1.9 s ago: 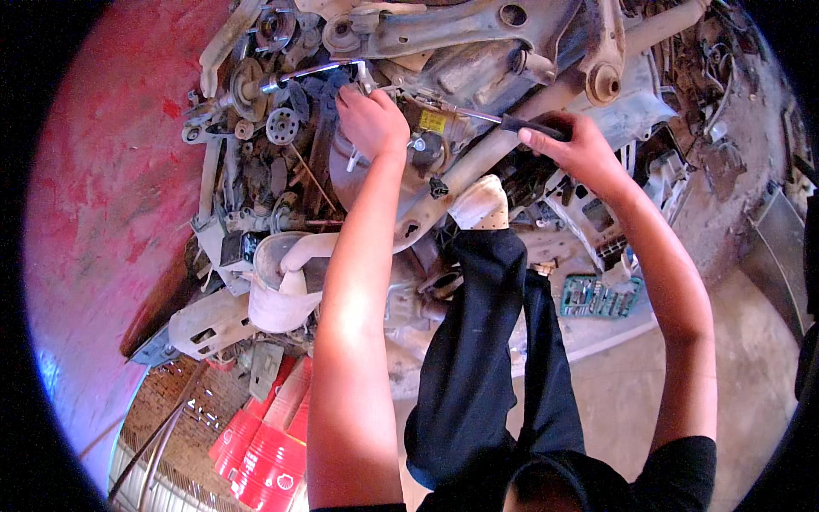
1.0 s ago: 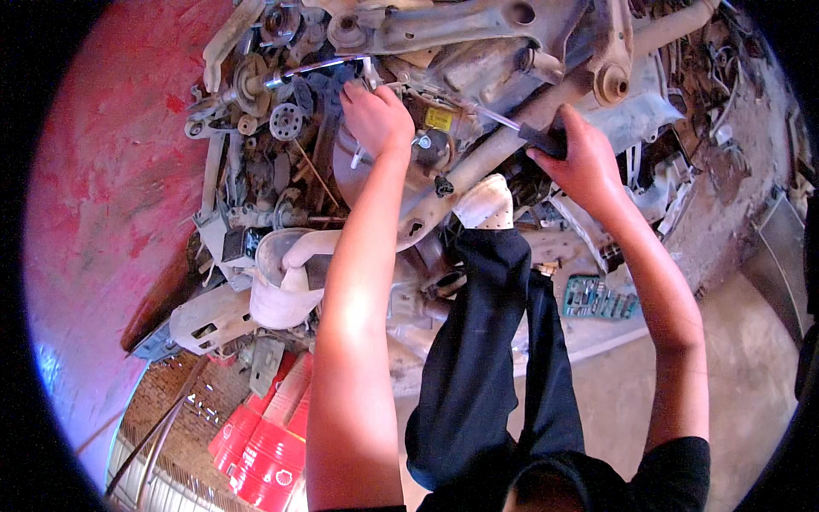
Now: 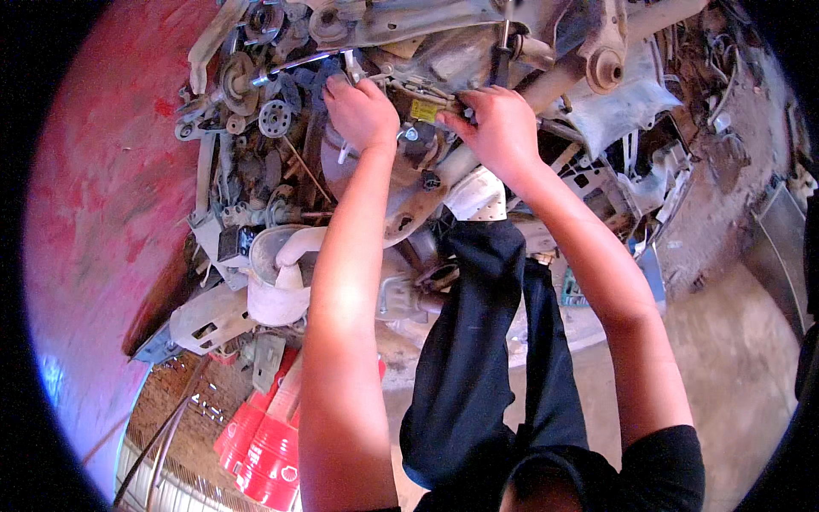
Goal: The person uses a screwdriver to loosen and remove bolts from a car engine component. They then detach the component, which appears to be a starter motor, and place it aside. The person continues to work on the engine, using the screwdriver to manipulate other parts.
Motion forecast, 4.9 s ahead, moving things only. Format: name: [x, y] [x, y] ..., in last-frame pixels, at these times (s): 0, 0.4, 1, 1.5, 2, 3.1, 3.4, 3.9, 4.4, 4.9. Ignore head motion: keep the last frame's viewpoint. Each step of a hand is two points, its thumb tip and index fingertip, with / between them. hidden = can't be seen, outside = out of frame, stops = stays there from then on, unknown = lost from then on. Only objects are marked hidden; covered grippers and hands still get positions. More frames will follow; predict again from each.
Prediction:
black-handled screwdriver with ratchet attached: [502, 58] [502, 58] [502, 56] [526, 150] [551, 178] [538, 161] [530, 142] [523, 143] [521, 146] [515, 148]
motor housing with yellow label: [429, 111] [429, 111] [429, 111] [429, 111] [429, 111] [440, 125] [428, 115] stops
left hand: [356, 81]/[342, 83] [358, 81]/[342, 81] [356, 82]/[343, 85] [353, 78]/[339, 81] [426, 98]/[400, 78] [452, 138]/[423, 119] [369, 85]/[366, 75] [376, 87]/[379, 81] stops
right hand: [445, 118]/[466, 103] [439, 131]/[457, 95] [494, 94]/[523, 88] [541, 182]/[556, 172] [561, 208]/[566, 207] [552, 187]/[547, 164] [562, 171]/[551, 142] [546, 160]/[541, 148] [539, 166]/[538, 150] [531, 177]/[532, 142]

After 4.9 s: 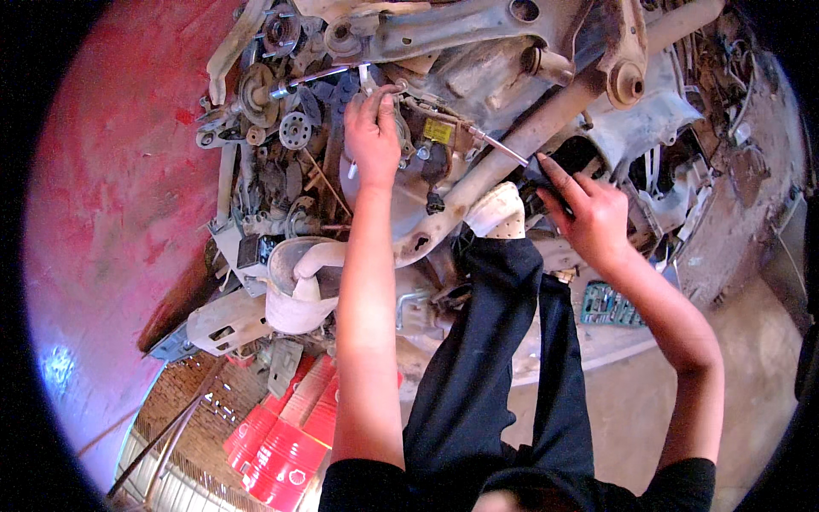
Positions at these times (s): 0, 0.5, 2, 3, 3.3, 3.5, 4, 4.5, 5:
black-handled screwdriver with ratchet attached: [531, 168] [531, 162] [520, 161] [554, 121] [548, 143] [538, 159] [534, 135] [532, 139] [397, 104]
left hand: [390, 97]/[393, 92] [387, 94]/[389, 89] [383, 85]/[377, 82] [386, 94]/[390, 89] [391, 93]/[395, 90] [393, 90]/[394, 86] [388, 83]/[389, 79] [387, 82]/[388, 78] [390, 72]/[386, 66]
right hand: [547, 197]/[549, 160] [545, 184]/[560, 170] [520, 182]/[531, 175] [576, 139]/[581, 114] [559, 159]/[576, 157] [556, 165]/[558, 193] [550, 130]/[558, 167] [544, 138]/[550, 166] [421, 113]/[418, 147]

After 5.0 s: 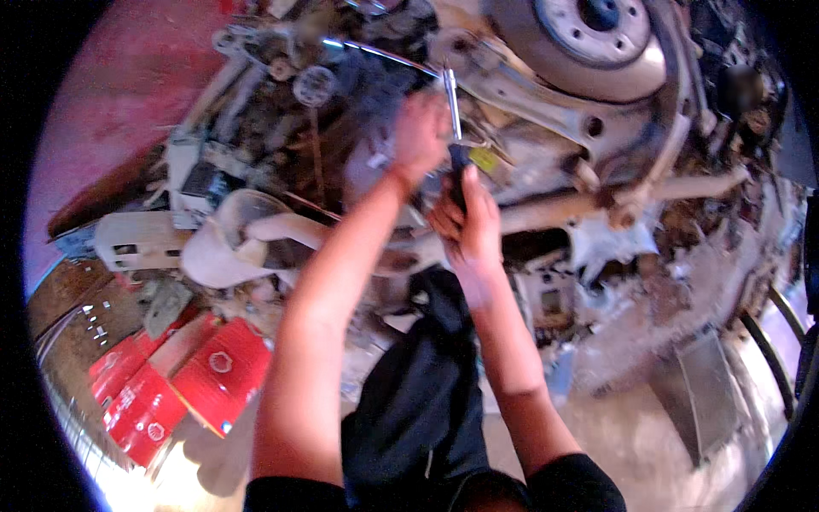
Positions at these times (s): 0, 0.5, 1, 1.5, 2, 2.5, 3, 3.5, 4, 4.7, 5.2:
black-handled screwdriver with ratchet attached: [458, 148] [548, 260] [538, 251] [529, 154] [526, 162] [522, 211] [534, 206] [530, 203] [528, 204] [530, 199] [532, 198]
motor housing with yellow label: [486, 160] [473, 164] [473, 156] [475, 153] [476, 165] stops
motor gear assembly with metal bracket: [433, 128] [424, 138] [428, 130] [430, 131] [432, 143] stops
left hand: [447, 106]/[445, 98] [452, 127]/[450, 106] [481, 125]/[475, 106] [475, 103]/[466, 83] [481, 119]/[473, 101] [481, 131]/[459, 104] [487, 127]/[467, 106] stops
right hand: [475, 169]/[453, 193] [551, 275]/[539, 290] [527, 275]/[526, 282] [484, 170]/[515, 180] [485, 178]/[504, 186] [509, 232]/[525, 223] [557, 227]/[551, 220] [559, 216]/[547, 226] [544, 216]/[539, 228] [541, 211]/[540, 216] [537, 207]/[539, 213]

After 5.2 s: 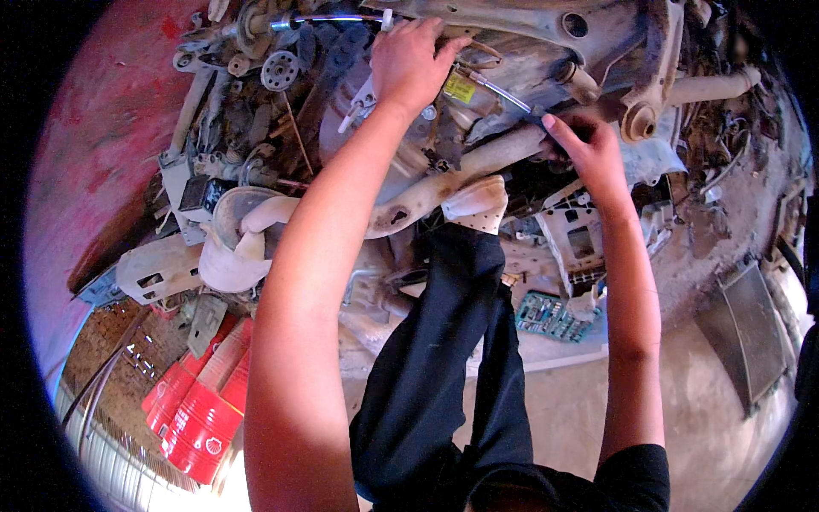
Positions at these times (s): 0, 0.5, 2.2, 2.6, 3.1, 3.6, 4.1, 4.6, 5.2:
right hand: [545, 122]/[550, 131] [600, 114]/[557, 120] [543, 130]/[553, 126] [536, 132]/[554, 127] [553, 122]/[554, 136] [549, 108]/[547, 128] [580, 98]/[555, 117] [564, 112]/[554, 131] [570, 110]/[556, 125]

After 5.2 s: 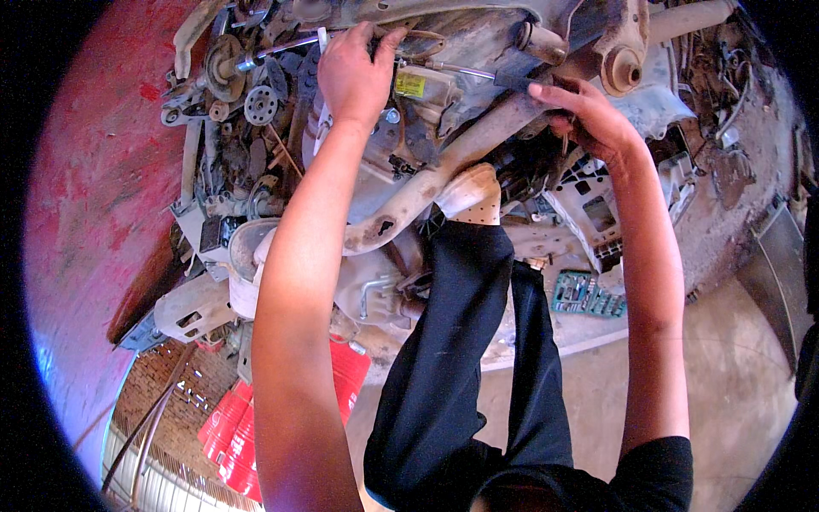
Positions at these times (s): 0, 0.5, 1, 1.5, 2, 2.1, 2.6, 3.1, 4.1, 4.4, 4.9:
black-handled screwdriver with ratchet attached: [500, 78] [499, 84] [517, 90] [505, 85] [502, 86] [497, 89] [526, 79] [464, 62] [512, 88] [547, 118] [617, 190]
motor housing with yellow label: [418, 86] [418, 86] [419, 84] [421, 85] [421, 83] [418, 86] [421, 85] [425, 83] [472, 102] [516, 127] [600, 234]
right hand: [540, 75]/[532, 96] [528, 76]/[526, 94] [543, 102]/[548, 103] [532, 93]/[535, 103] [525, 77]/[525, 92] [520, 84]/[522, 98] [502, 109]/[519, 110] [438, 97]/[450, 95] [485, 114]/[510, 125] [533, 141]/[536, 143] [607, 243]/[575, 211]

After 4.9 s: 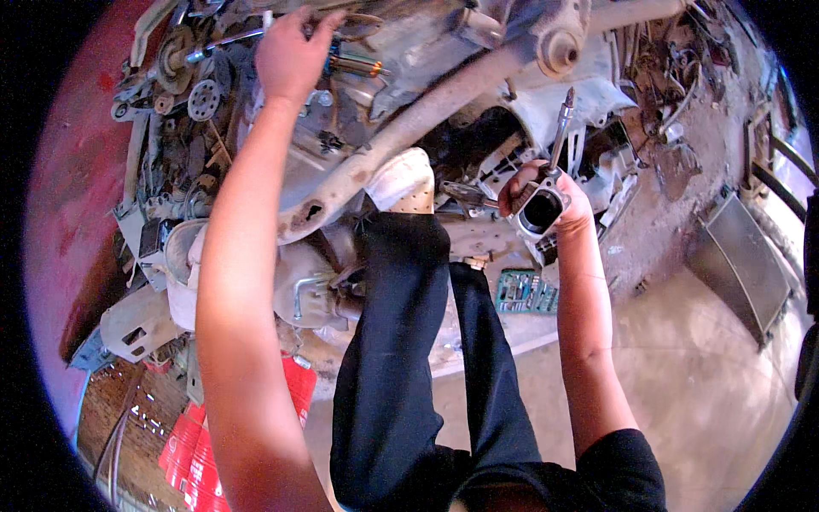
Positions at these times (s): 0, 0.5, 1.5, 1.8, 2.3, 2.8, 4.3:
black-handled screwdriver with ratchet attached: [554, 164] [576, 242] [576, 305] [560, 311] [560, 317] [491, 177] [438, 73]
motor housing with yellow label: [539, 210] [550, 257] [551, 278] [527, 285] [535, 289] [222, 190] hidden
left hand: [341, 20]/[317, 20] [320, 8]/[287, 2] [538, 260]/[555, 272] [526, 264]/[534, 268] [495, 262]/[538, 265] [223, 192]/[232, 186] [319, 71]/[273, 59]
right hand: [547, 216]/[511, 190] [574, 269]/[534, 248] [561, 303]/[549, 279] [543, 312]/[543, 289] [538, 315]/[527, 306] [453, 192]/[466, 200] [417, 102]/[433, 85]

